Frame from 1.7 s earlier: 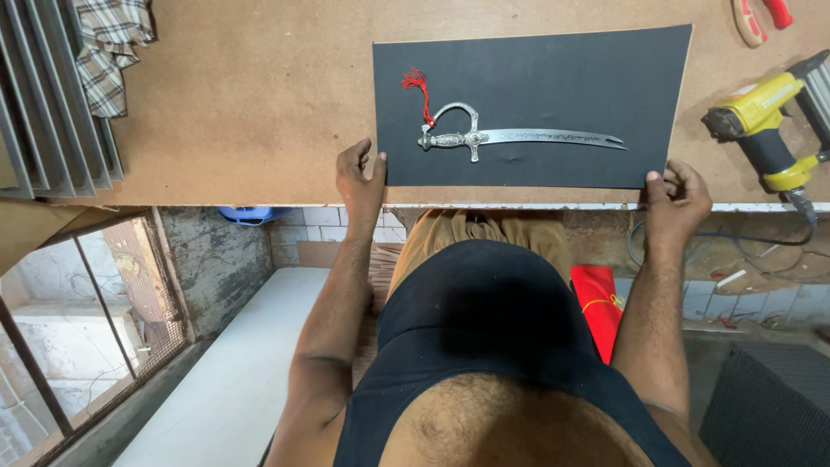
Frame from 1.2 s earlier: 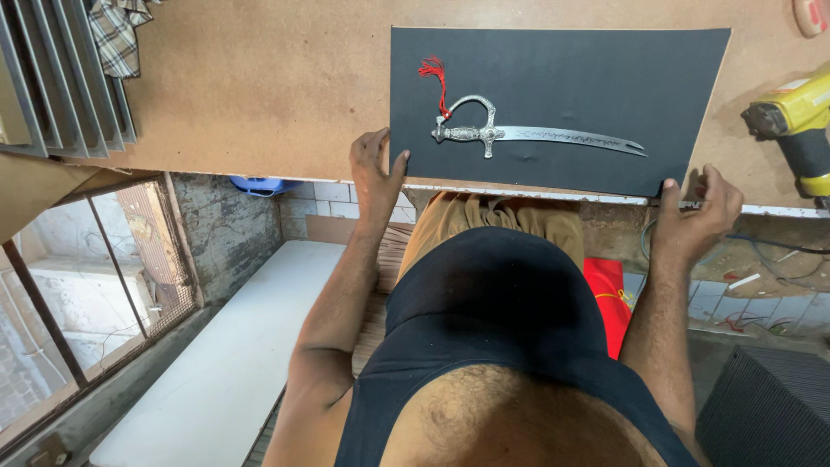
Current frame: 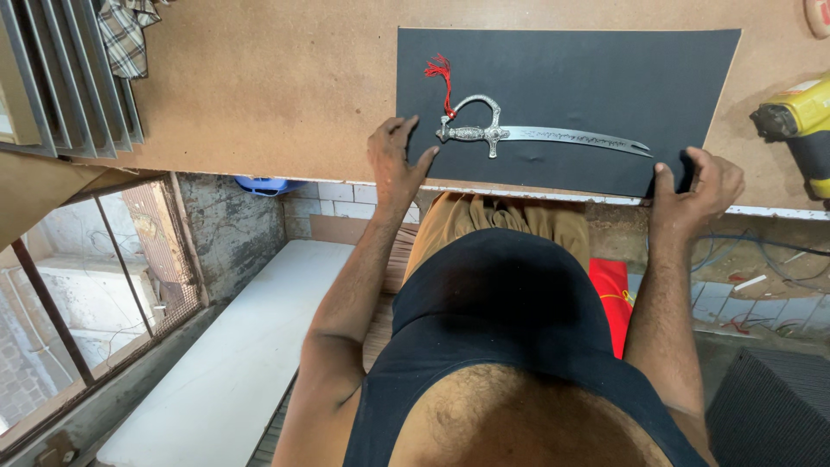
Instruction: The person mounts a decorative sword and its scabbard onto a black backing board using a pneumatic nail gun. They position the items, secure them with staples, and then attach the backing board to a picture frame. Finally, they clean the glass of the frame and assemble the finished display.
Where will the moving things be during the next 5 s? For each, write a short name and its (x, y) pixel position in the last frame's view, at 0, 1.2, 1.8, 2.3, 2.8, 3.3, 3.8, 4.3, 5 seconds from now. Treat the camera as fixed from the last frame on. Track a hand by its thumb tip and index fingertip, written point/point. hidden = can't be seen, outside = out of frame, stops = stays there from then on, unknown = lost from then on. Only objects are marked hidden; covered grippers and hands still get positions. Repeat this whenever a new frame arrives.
black backing board: (558, 110) (543, 102) (532, 101) (550, 103) (626, 90) (656, 94) (666, 94) (668, 88) (675, 83)
silver sword with red tassel: (534, 134) (534, 134) (515, 128) (539, 116) (618, 87) (671, 93) (678, 96) (678, 94) (683, 90)
yellow pneumatic nail gun: (804, 132) (804, 132) (804, 132) (772, 72) (767, 185) (633, 185) (632, 185) (623, 185) (612, 188)
left hand: (435, 152)/(414, 120) (464, 163)/(429, 123) (485, 158)/(501, 130) (493, 180)/(513, 116) (525, 152)/(559, 88) (547, 156)/(588, 92) (554, 159)/(596, 98) (561, 157)/(599, 99) (576, 158)/(606, 98)
right hand: (661, 174)/(685, 160) (661, 154)/(684, 135) (656, 151)/(675, 132) (760, 110)/(789, 71) (742, 190)/(758, 165) (624, 175)/(621, 160) (623, 173)/(622, 161) (615, 171)/(612, 163) (606, 170)/(603, 164)

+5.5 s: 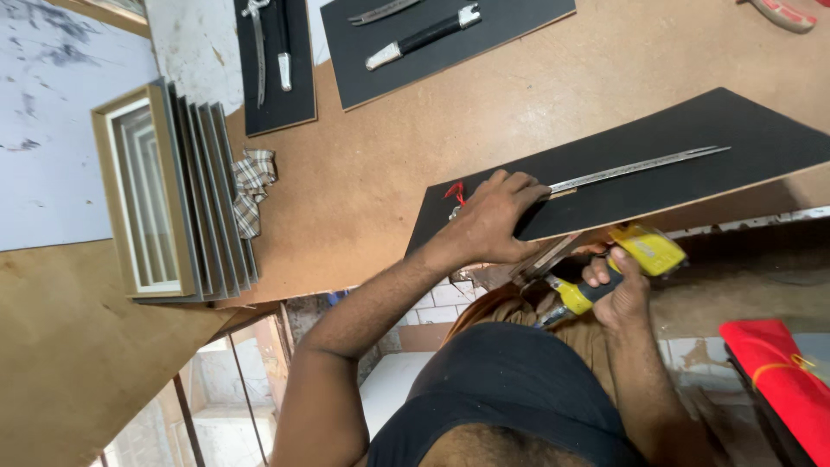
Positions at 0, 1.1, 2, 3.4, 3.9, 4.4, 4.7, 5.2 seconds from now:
black backing board: (610, 178) (565, 198) (538, 203) stops
silver sword with red tassel: (581, 182) (563, 221) (534, 218) stops
yellow pneumatic nail gun: (610, 267) outside (717, 185) (745, 111) (744, 107) (757, 88) stops
left hand: (543, 247)/(542, 190) (543, 234)/(542, 226) (670, 228)/(672, 216) (737, 163)/(740, 167) (754, 156)/(678, 151) (761, 131)/(686, 121) (762, 131)/(688, 123) (740, 132)/(685, 123)
right hand: (618, 250)/(614, 244) outside (661, 268)/(702, 211) (829, 140)/(781, 127) outside outside outside outside

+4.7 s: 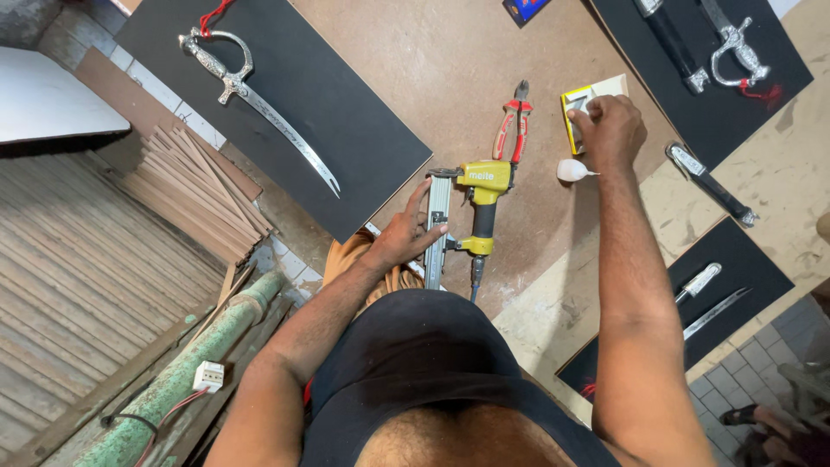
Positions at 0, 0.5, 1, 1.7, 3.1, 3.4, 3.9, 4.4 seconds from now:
yellow pneumatic nail gun: (471, 205) (469, 205) (453, 209) (453, 201) (458, 194) (459, 194) (460, 206) (462, 200)
long strip of staples: hidden (608, 110) (462, 211) (535, 207) (427, 195) (425, 194) hidden hidden
short strip of staples: hidden hidden hidden (508, 209) (508, 209) (508, 209) (519, 206) (427, 227)
left hand: (444, 229)/(425, 178) (437, 219)/(424, 176) (424, 226)/(409, 182) (423, 239)/(407, 176) (425, 246)/(409, 176) (426, 246)/(408, 176) stops
right hand: (576, 115)/(592, 113) (610, 124)/(617, 116) (464, 219)/(467, 206) (533, 219)/(540, 209) (429, 198)/(435, 196) (426, 190)/(440, 195) (527, 210)/(535, 211) (438, 223)/(441, 221)

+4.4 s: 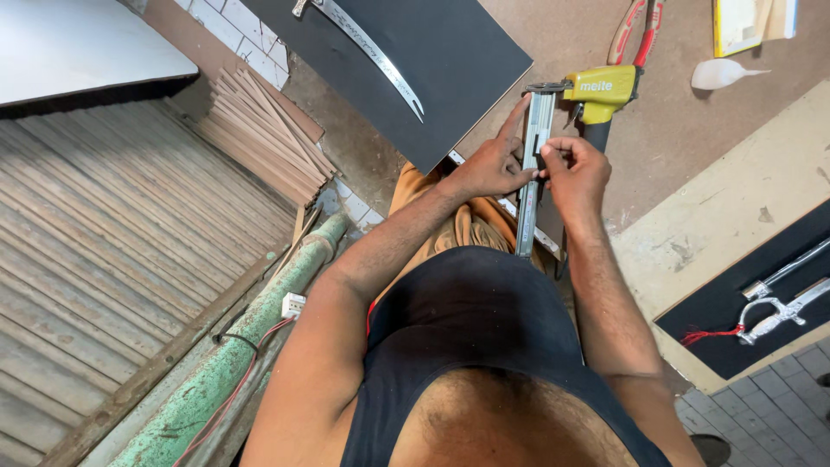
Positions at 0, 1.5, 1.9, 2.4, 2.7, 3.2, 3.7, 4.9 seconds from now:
black backing board: (389, 47) (389, 47) (389, 47) (389, 47) (389, 47) (428, 29) (449, 42) (442, 23)
silver sword with red tassel: (340, 18) (340, 18) (340, 18) (340, 18) (340, 18) (387, 37) (399, 68) (391, 52)
yellow pneumatic nail gun: (578, 119) (575, 125) (573, 125) (571, 120) (586, 118) (613, 167) (609, 188) (607, 185)
left hand: (533, 175)/(520, 92) (531, 167)/(516, 101) (535, 141)/(519, 128) (529, 132)/(529, 161) (512, 147)/(492, 159) (353, 117)/(385, 41) (368, 85)/(406, 67) (361, 72)/(398, 53)
right hand: (543, 148)/(546, 146) (533, 145)/(546, 146) (522, 176)/(548, 147) (510, 211)/(539, 143) (521, 205)/(534, 140) (577, 210)/(625, 199) (568, 200)/(594, 202) (567, 209)/(615, 212)

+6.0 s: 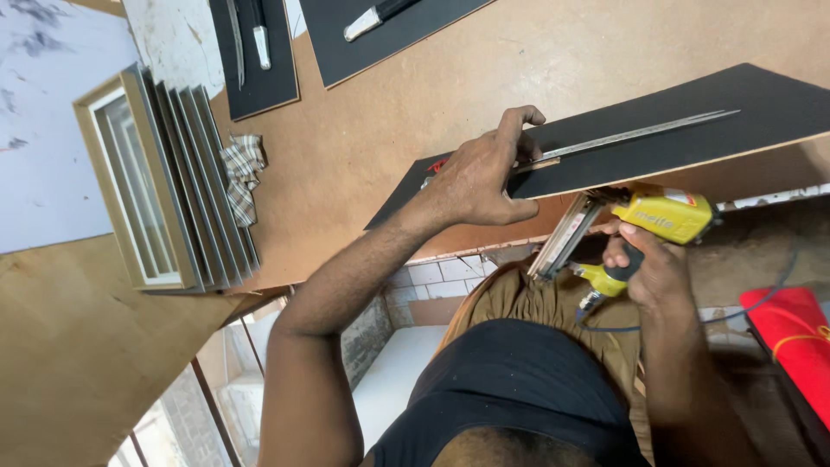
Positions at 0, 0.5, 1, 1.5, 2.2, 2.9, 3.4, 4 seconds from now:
black backing board: (610, 143) (663, 127) (659, 118) (667, 119) (685, 128) (536, 172) (512, 205) (515, 202)
silver sword with red tassel: (577, 148) (593, 141) (589, 133) (594, 135) (604, 136) (537, 194) (507, 220) (508, 217)
yellow pneumatic nail gun: (625, 236) (593, 223) (591, 215) (581, 220) (574, 227) (771, 295) outside outside
left hand: (524, 199)/(535, 116) (536, 201)/(537, 111) (527, 191)/(531, 104) (529, 194)/(538, 104) (537, 193)/(545, 103) (540, 238)/(531, 176) (497, 224)/(496, 219) (497, 221)/(498, 218)
right hand: (631, 227)/(627, 211) (592, 209)/(590, 202) (589, 202)/(587, 196) (579, 205)/(578, 201) (574, 209)/(570, 203) (813, 297)/(794, 283) outside outside

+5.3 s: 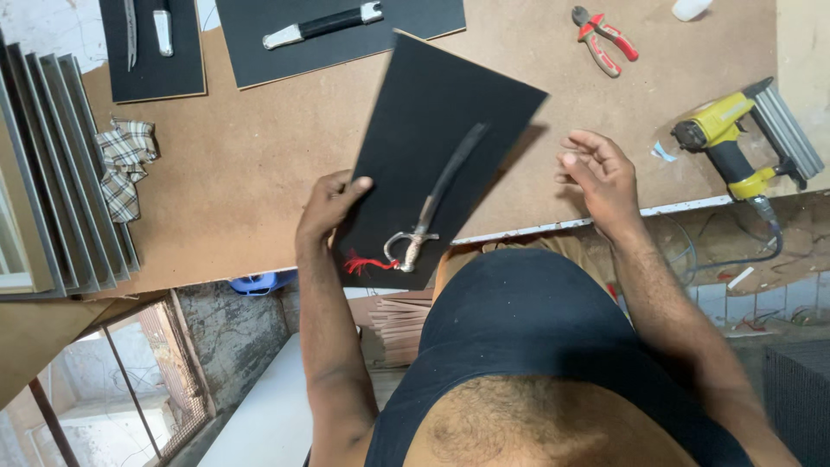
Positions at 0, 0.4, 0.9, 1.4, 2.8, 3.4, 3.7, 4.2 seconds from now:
black backing board: (432, 153) (306, 137) (376, 162) (401, 143) (506, 136) stops
silver sword with red tassel: (434, 201) (331, 123) (381, 131) (504, 121) stops
black scabbard with silver ends: hidden hidden outside hidden (505, 198) (499, 170) (496, 166) (502, 172)
left hand: (362, 179)/(367, 183) (302, 197)/(305, 191) (357, 206)/(364, 202) (394, 193)/(403, 213) (473, 217)/(458, 186) (446, 191)/(434, 169) (443, 189)/(431, 169) (439, 184)/(434, 171)
right hand: (569, 161)/(577, 136) (601, 114)/(610, 94) outside outside (527, 201)/(514, 174) (548, 170)/(568, 146) (558, 161)/(565, 152) (559, 162)/(567, 159)

